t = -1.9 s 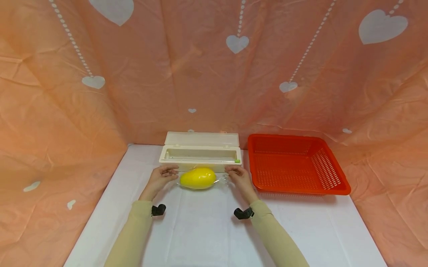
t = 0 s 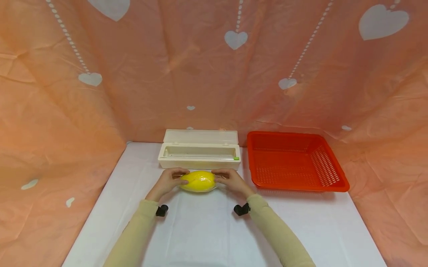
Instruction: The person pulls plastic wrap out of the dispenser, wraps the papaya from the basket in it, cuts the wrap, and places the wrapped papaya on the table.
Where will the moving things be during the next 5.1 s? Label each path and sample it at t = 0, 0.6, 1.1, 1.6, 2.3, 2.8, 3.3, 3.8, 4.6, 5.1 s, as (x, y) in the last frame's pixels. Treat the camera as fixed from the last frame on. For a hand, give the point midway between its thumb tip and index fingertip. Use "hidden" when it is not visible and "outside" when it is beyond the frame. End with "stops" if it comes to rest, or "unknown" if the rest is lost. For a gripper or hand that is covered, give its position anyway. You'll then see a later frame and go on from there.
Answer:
yellow papaya: (198, 182) (198, 182) (199, 182) (201, 186) (211, 189) (210, 189) stops
sheet of clear plastic wrap: (198, 182) (198, 182) (199, 183) (200, 188) (212, 193) (210, 193) (209, 193) (209, 190) stops
left hand: (187, 177) (188, 177) (190, 179) (193, 179) (200, 186) (202, 183) stops
right hand: (210, 176) (213, 174) (227, 173) (213, 183) (219, 178) (220, 183) (217, 199) (207, 215) (207, 217) (209, 209)

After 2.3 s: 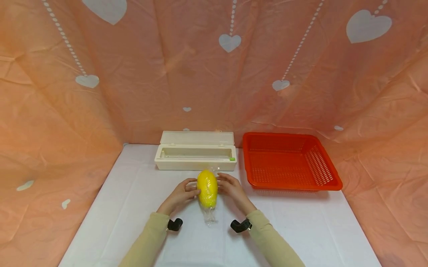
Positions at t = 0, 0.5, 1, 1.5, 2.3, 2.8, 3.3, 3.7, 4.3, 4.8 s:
right hand: (215, 179) (216, 183) (213, 199) (203, 215) (204, 217) (205, 209) (201, 205) (203, 192) (203, 189) (204, 188)

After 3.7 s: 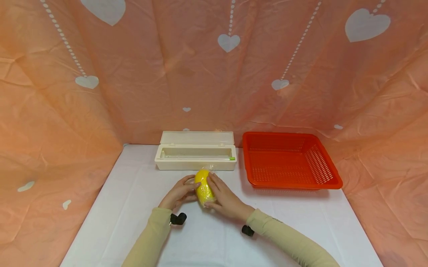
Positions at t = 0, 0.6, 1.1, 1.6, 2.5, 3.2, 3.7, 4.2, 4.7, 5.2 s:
left hand: (197, 180) (196, 178) (197, 178) (196, 178) (195, 180) (180, 172) (181, 176) (190, 184) (191, 176) (196, 181)
right hand: (203, 192) (203, 188) (205, 187) (204, 189) (206, 190) (210, 191) (218, 187) (217, 181) (217, 183) (218, 178)

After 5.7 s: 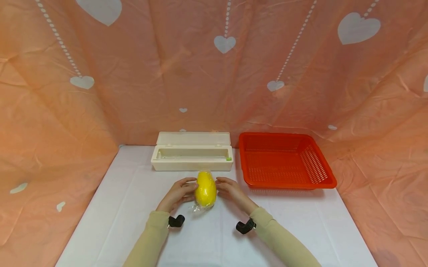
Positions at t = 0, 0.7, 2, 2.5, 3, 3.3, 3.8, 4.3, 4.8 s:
right hand: (215, 181) (210, 199) (198, 207) (196, 195) (196, 201) (197, 199) (200, 190) (203, 188) (205, 184)

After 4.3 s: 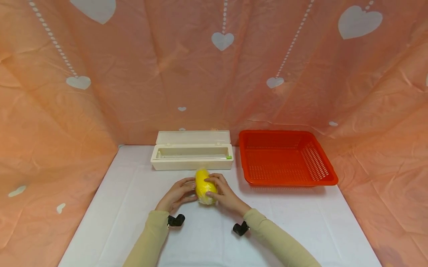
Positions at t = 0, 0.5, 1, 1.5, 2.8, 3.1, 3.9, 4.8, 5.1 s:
right hand: (203, 188) (205, 183) (202, 184) (201, 186) (205, 186) (205, 185) (215, 185) (212, 185) (214, 181)

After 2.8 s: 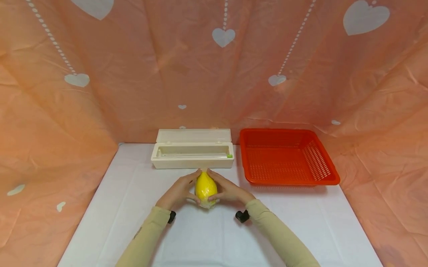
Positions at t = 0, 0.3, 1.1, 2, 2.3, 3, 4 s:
left hand: (199, 186) (197, 182) (195, 178) (197, 183) (200, 181) (201, 181) (193, 175)
right hand: (205, 185) (206, 184) (215, 184) (213, 184) (215, 180) (217, 177) (218, 176)

